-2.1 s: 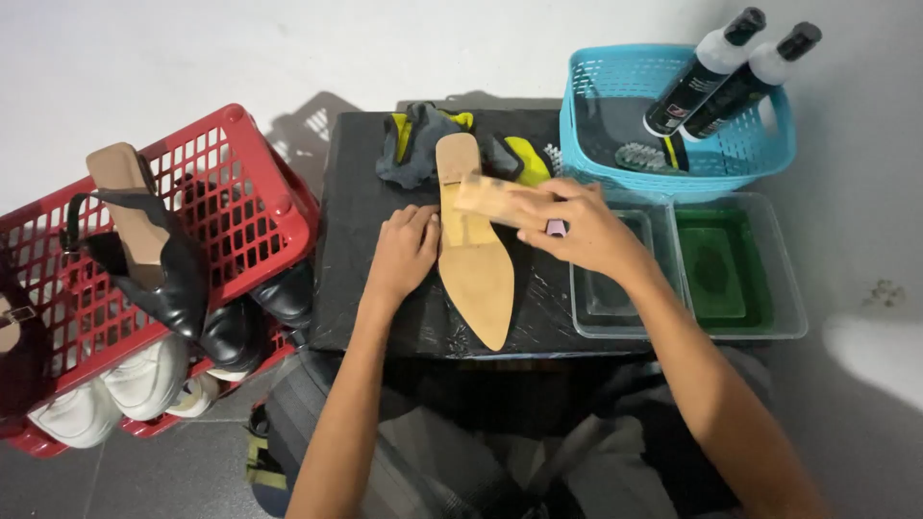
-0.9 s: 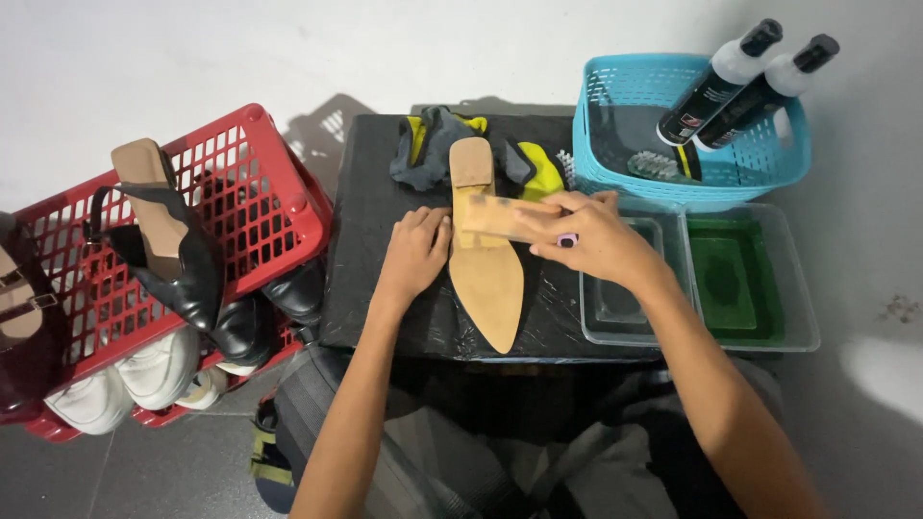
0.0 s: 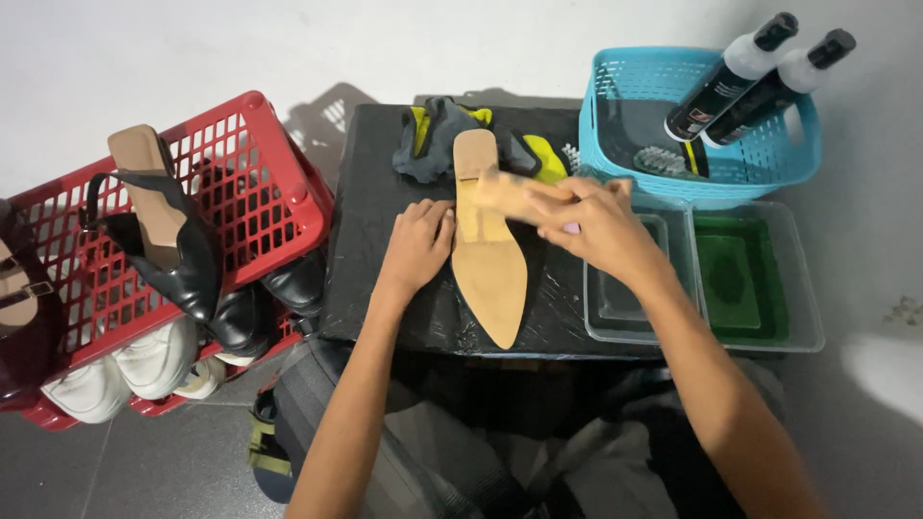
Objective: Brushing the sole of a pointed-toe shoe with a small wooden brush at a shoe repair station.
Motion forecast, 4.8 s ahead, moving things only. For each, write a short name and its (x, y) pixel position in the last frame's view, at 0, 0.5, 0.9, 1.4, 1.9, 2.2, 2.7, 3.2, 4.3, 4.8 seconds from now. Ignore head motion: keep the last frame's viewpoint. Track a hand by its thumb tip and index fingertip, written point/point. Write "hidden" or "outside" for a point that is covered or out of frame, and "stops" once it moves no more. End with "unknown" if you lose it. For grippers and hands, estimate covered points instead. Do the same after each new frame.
right hand: (542, 238)/(545, 224) (542, 252)/(542, 237) (544, 247)/(544, 233) (544, 243)/(537, 226) (545, 247)/(542, 230) (531, 236)/(526, 214) (533, 234)/(534, 206) (538, 231)/(538, 190) (531, 227)/(530, 170) (535, 225)/(529, 164)

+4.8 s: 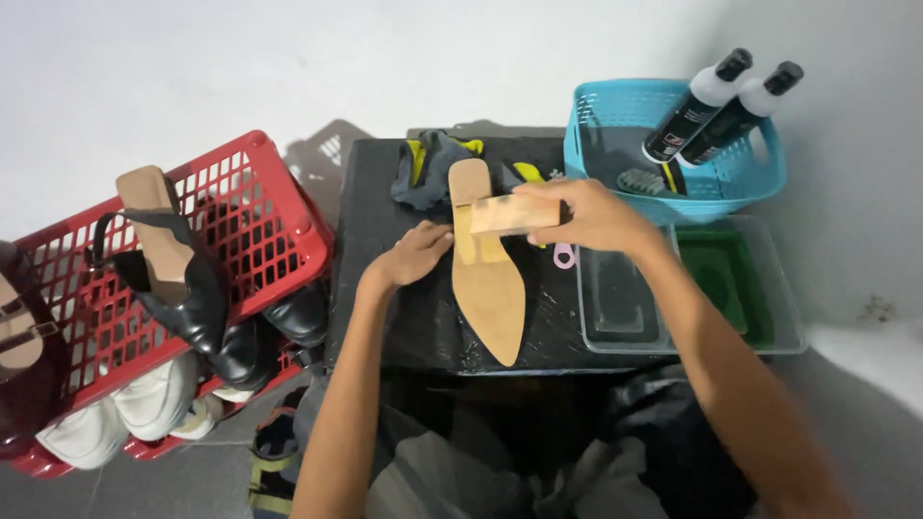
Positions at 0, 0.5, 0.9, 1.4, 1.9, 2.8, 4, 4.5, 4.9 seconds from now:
small wooden brush: (516, 213) (513, 218) (508, 221) (514, 227) (514, 210) (518, 216) (498, 217) stops
left hand: (453, 235)/(460, 233) (449, 236)/(453, 233) (449, 235)/(453, 233) (449, 238)/(452, 236) (449, 239)/(451, 234) (449, 241)/(450, 236) (441, 270)/(453, 231) (443, 262)/(453, 235) (439, 260)/(451, 237)
right hand: (530, 246)/(521, 190) (526, 248)/(515, 192) (522, 246)/(513, 210) (528, 249)/(514, 220) (528, 238)/(524, 206) (528, 243)/(528, 220) (515, 248)/(508, 218) stops

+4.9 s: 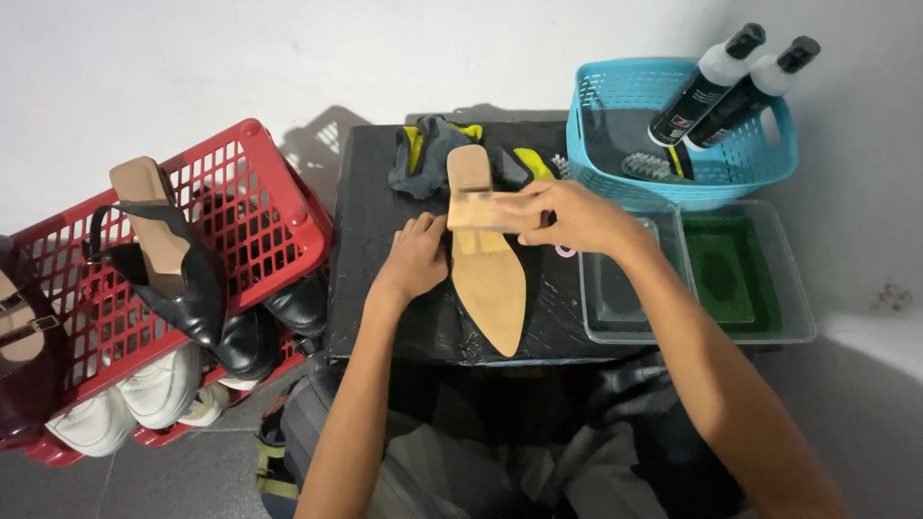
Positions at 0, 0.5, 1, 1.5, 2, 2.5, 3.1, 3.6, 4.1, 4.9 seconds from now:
right hand: (515, 242)/(504, 210) (513, 234)/(506, 203) (512, 249)/(503, 217) (515, 244)/(511, 212) (520, 234)/(520, 213) (522, 244)/(522, 215) (521, 243)/(522, 214) (528, 246)/(518, 217) (523, 237)/(514, 206) (529, 240)/(515, 215)

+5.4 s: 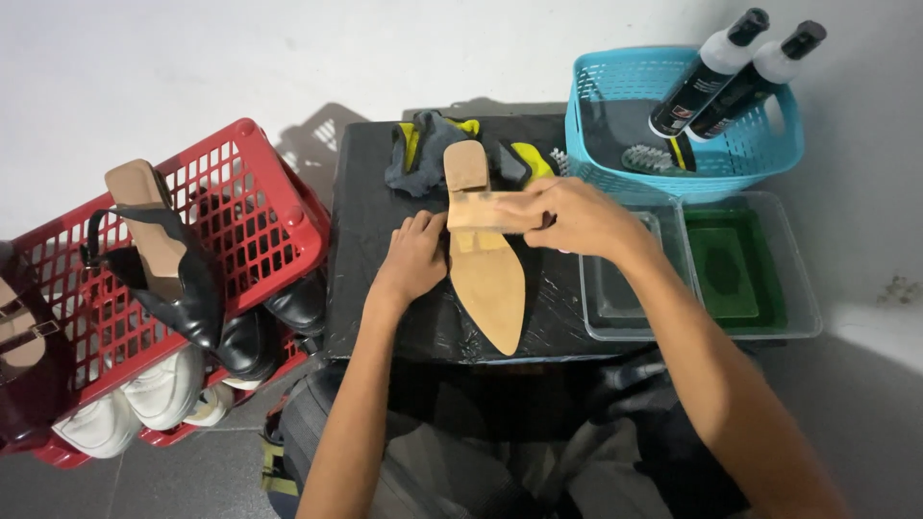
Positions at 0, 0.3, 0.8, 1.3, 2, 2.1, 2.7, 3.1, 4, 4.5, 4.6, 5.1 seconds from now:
right hand: (517, 240)/(513, 225) (523, 240)/(516, 227) (527, 228)/(530, 224) (526, 231)/(519, 213) (524, 237)/(528, 233) (522, 234)/(519, 219) (518, 241)/(514, 217) (519, 238)/(518, 205) (522, 241)/(513, 213) (516, 231)/(511, 213) (517, 233)/(512, 214) (515, 235)/(509, 204)

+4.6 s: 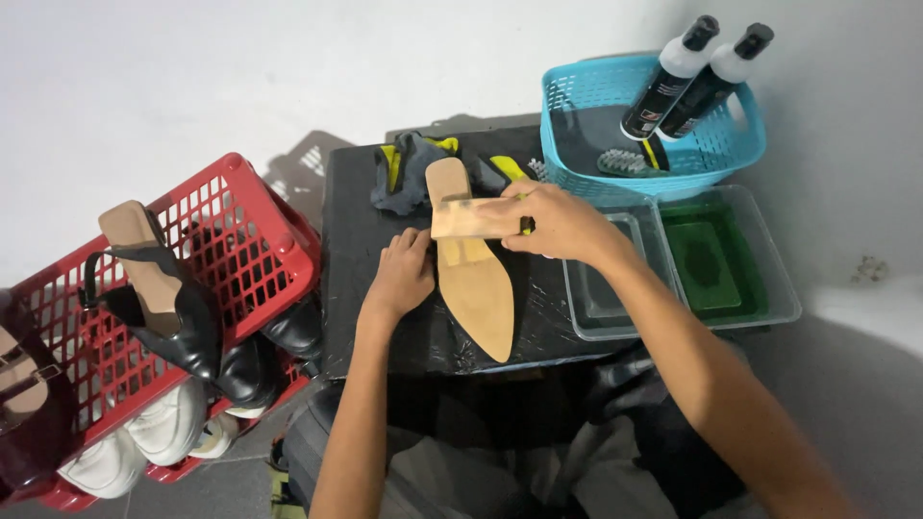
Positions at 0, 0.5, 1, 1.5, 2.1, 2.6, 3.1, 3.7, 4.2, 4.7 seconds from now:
small wooden brush: (476, 218) (475, 221) (482, 222) (485, 228) (479, 237) (479, 218) (477, 219) (470, 223) (471, 225) (464, 223)
right hand: (499, 246)/(494, 228) (497, 248)/(491, 218) (508, 250)/(501, 222) (507, 245)/(503, 211) (509, 251)/(508, 249) (508, 242)/(522, 238) (482, 242)/(480, 221) (464, 241)/(469, 225) (466, 247)/(464, 223) (459, 249)/(453, 233)

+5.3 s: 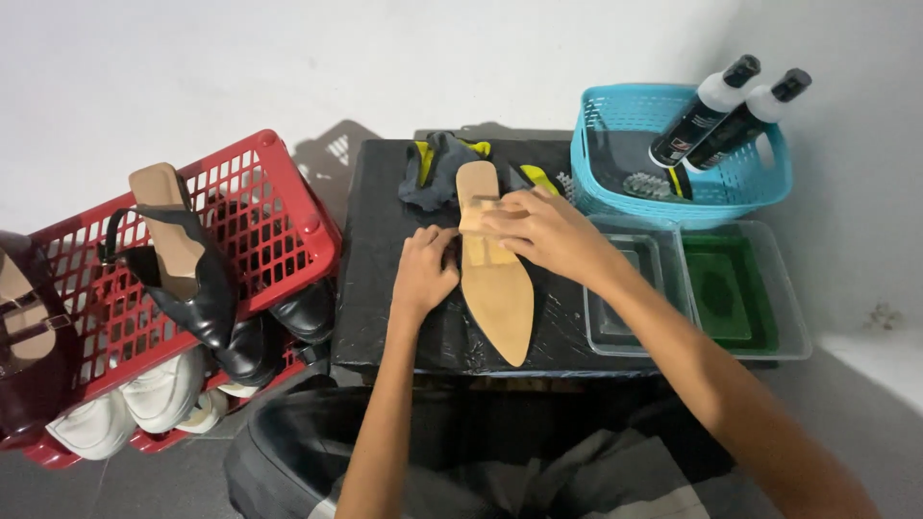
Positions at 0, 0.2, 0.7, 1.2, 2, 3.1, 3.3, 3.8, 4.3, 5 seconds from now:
small wooden brush: (499, 218) (502, 242) (501, 221) (511, 215) (504, 221) (519, 210) (520, 226) (522, 209) (523, 224) (522, 229)
right hand: (500, 244)/(494, 229) (503, 264)/(498, 254) (497, 246)/(491, 231) (507, 249)/(507, 229) (503, 240)/(504, 238) (531, 236)/(508, 218) (533, 259)/(511, 234) (519, 247)/(502, 216) (526, 263)/(518, 228) (517, 262)/(511, 232)

